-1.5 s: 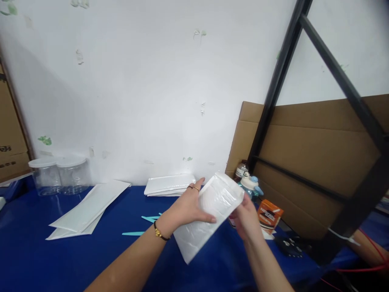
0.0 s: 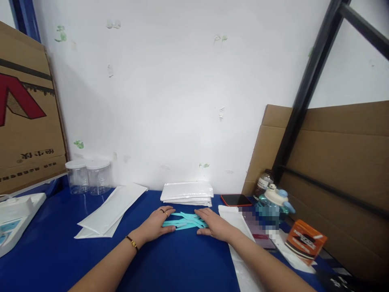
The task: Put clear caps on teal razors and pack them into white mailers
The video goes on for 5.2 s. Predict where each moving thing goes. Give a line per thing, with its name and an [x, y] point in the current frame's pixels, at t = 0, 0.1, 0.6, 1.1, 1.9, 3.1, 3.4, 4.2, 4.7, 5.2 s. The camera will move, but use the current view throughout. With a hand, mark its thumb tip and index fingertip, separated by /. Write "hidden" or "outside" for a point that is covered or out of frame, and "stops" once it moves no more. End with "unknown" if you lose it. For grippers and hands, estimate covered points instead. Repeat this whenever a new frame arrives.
teal razor: hidden hidden hidden hidden [190, 236] [180, 243] stops
teal razor: hidden hidden hidden hidden [189, 222] [190, 224] [185, 228] [179, 241] stops
teal razor: hidden hidden hidden hidden hidden hidden hidden [188, 208] [189, 221] [180, 233]
left hand: [176, 229]/[177, 209] [177, 227]/[178, 209] [187, 225]/[187, 211] [187, 218]/[188, 211] [186, 240]/[186, 239] [185, 222]/[185, 221] [178, 228]/[179, 232] [182, 217]/[183, 211] [182, 217]/[179, 223] [170, 232]/[175, 233]
right hand: [199, 234]/[193, 211] [196, 231]/[189, 215] [212, 225]/[206, 223] [195, 221]/[192, 215] [210, 239]/[209, 238] [205, 225]/[202, 226] [208, 231]/[205, 233] [205, 218]/[203, 219] [204, 226]/[202, 226] [210, 217]/[208, 217]

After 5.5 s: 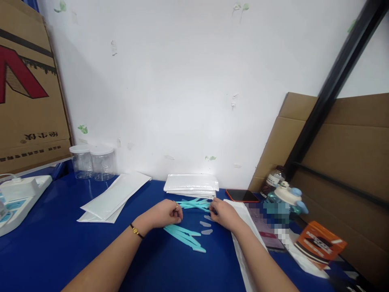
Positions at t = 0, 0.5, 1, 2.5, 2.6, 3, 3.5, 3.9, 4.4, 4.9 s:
teal razor: hidden [192, 211] [185, 224] [185, 227] [185, 227] hidden hidden hidden hidden hidden
teal razor: hidden hidden hidden hidden hidden [191, 212] [191, 209] [190, 210] [187, 218] [188, 220]
left hand: [179, 221]/[181, 222] [188, 209]/[187, 214] [178, 220]/[181, 220] [175, 220]/[177, 219] [176, 221]/[181, 216] [180, 213]/[182, 213] [184, 215]/[184, 213] [185, 209]/[185, 210] [176, 215]/[178, 218] [181, 218]/[183, 217]
right hand: [214, 213]/[212, 214] [207, 209]/[206, 213] [214, 211]/[214, 216] [212, 206]/[207, 203] [208, 207]/[203, 201] [207, 207]/[205, 209] [200, 211]/[200, 212] [199, 209]/[198, 212] [208, 212]/[208, 215] [213, 207]/[212, 209]

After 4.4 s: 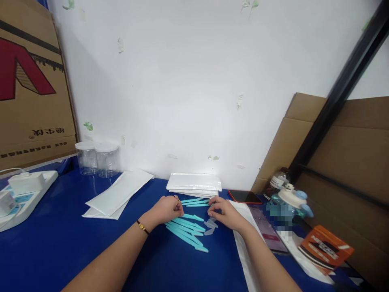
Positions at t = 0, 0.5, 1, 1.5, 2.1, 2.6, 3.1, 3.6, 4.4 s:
teal razor: hidden hidden [195, 207] [191, 217] [189, 223] hidden hidden hidden hidden
teal razor: hidden hidden hidden hidden [195, 206] [196, 203] [192, 210] [184, 217] [182, 221]
left hand: [179, 213]/[181, 217] [183, 217]/[186, 216] [187, 204]/[183, 210] [183, 219]/[188, 212] [173, 255]/[187, 221] [186, 222]/[186, 210] [185, 208]/[184, 212] [173, 216]/[173, 216] [181, 200]/[178, 204]
right hand: [211, 212]/[210, 215] [216, 207]/[215, 208] [211, 207]/[209, 210] [213, 205]/[207, 199] [211, 207]/[210, 208] [213, 210]/[211, 209] [205, 212]/[204, 206] [207, 221]/[205, 215] [207, 205]/[203, 199]

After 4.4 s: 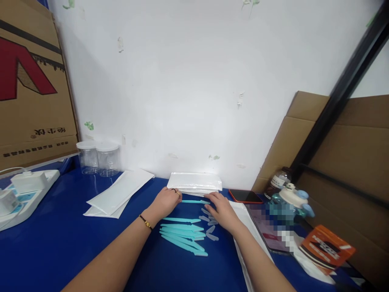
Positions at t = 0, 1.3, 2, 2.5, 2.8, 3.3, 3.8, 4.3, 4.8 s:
teal razor: [192, 202] [189, 211] [189, 211] [189, 211] [189, 211] [189, 211] [186, 209] [188, 208] [190, 207]
teal razor: hidden hidden [192, 226] [193, 226] [193, 220] [185, 203] stops
clear razor cap: hidden hidden [207, 225] [206, 223] [203, 218] [192, 203] [192, 203] hidden hidden
left hand: [181, 199]/[179, 203] [185, 245]/[188, 245] [178, 227]/[184, 228] [178, 226]/[184, 228] [188, 215]/[189, 220] [179, 203]/[181, 203] [181, 209]/[181, 209] [181, 206]/[182, 208] [181, 205]/[183, 207]
right hand: [207, 205]/[204, 198] [214, 239]/[211, 237] [208, 226]/[214, 220] [207, 225]/[213, 219] [205, 218]/[210, 217] [212, 214]/[210, 215] [207, 216]/[205, 218] [210, 206]/[206, 205] [206, 203]/[205, 205]

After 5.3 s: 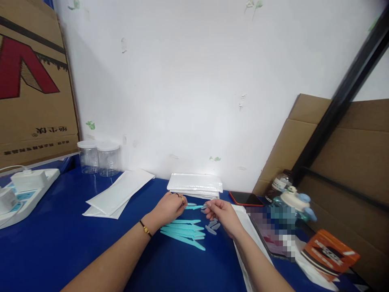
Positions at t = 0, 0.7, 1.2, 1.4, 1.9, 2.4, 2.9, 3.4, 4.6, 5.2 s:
teal razor: [185, 221] [185, 221] [188, 218] [189, 215] [191, 213] [192, 210] [193, 210] [191, 211] hidden hidden
teal razor: hidden hidden hidden hidden hidden hidden hidden [191, 227] [195, 210] [193, 207]
left hand: [185, 205]/[184, 208] [181, 205]/[182, 205] [183, 218]/[184, 218] [180, 213]/[180, 217] [183, 210]/[185, 212] [184, 209]/[186, 211] [187, 208]/[188, 211] [189, 230]/[188, 220] [193, 213]/[193, 220] [191, 208]/[187, 216]
right hand: [209, 202]/[206, 206] [210, 228]/[211, 227] [215, 223]/[212, 222] [213, 219]/[210, 219] [209, 214]/[205, 213] [208, 207]/[209, 209] [205, 211]/[204, 210] [223, 233]/[217, 229] [212, 209]/[208, 210] [211, 208]/[209, 206]

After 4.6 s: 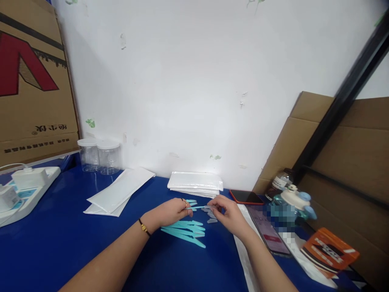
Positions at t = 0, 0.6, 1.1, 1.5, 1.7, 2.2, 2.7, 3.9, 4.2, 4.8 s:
teal razor: hidden hidden hidden hidden hidden [191, 223] [192, 223] [196, 211] [195, 208] [194, 211]
left hand: [193, 211]/[193, 218] [191, 206]/[188, 214] [193, 208]/[186, 215] [192, 209]/[189, 213] [184, 208]/[186, 204] [187, 221]/[186, 221] [185, 222]/[186, 223] [191, 209]/[190, 212] [189, 206]/[188, 209] [191, 209]/[191, 212]
right hand: [212, 208]/[209, 208] [211, 206]/[209, 204] [210, 208]/[207, 206] [208, 211]/[205, 207] [217, 221]/[214, 220] [215, 221]/[212, 220] [207, 216]/[208, 215] [207, 211]/[208, 212] [211, 208]/[213, 208] [203, 214]/[204, 212]

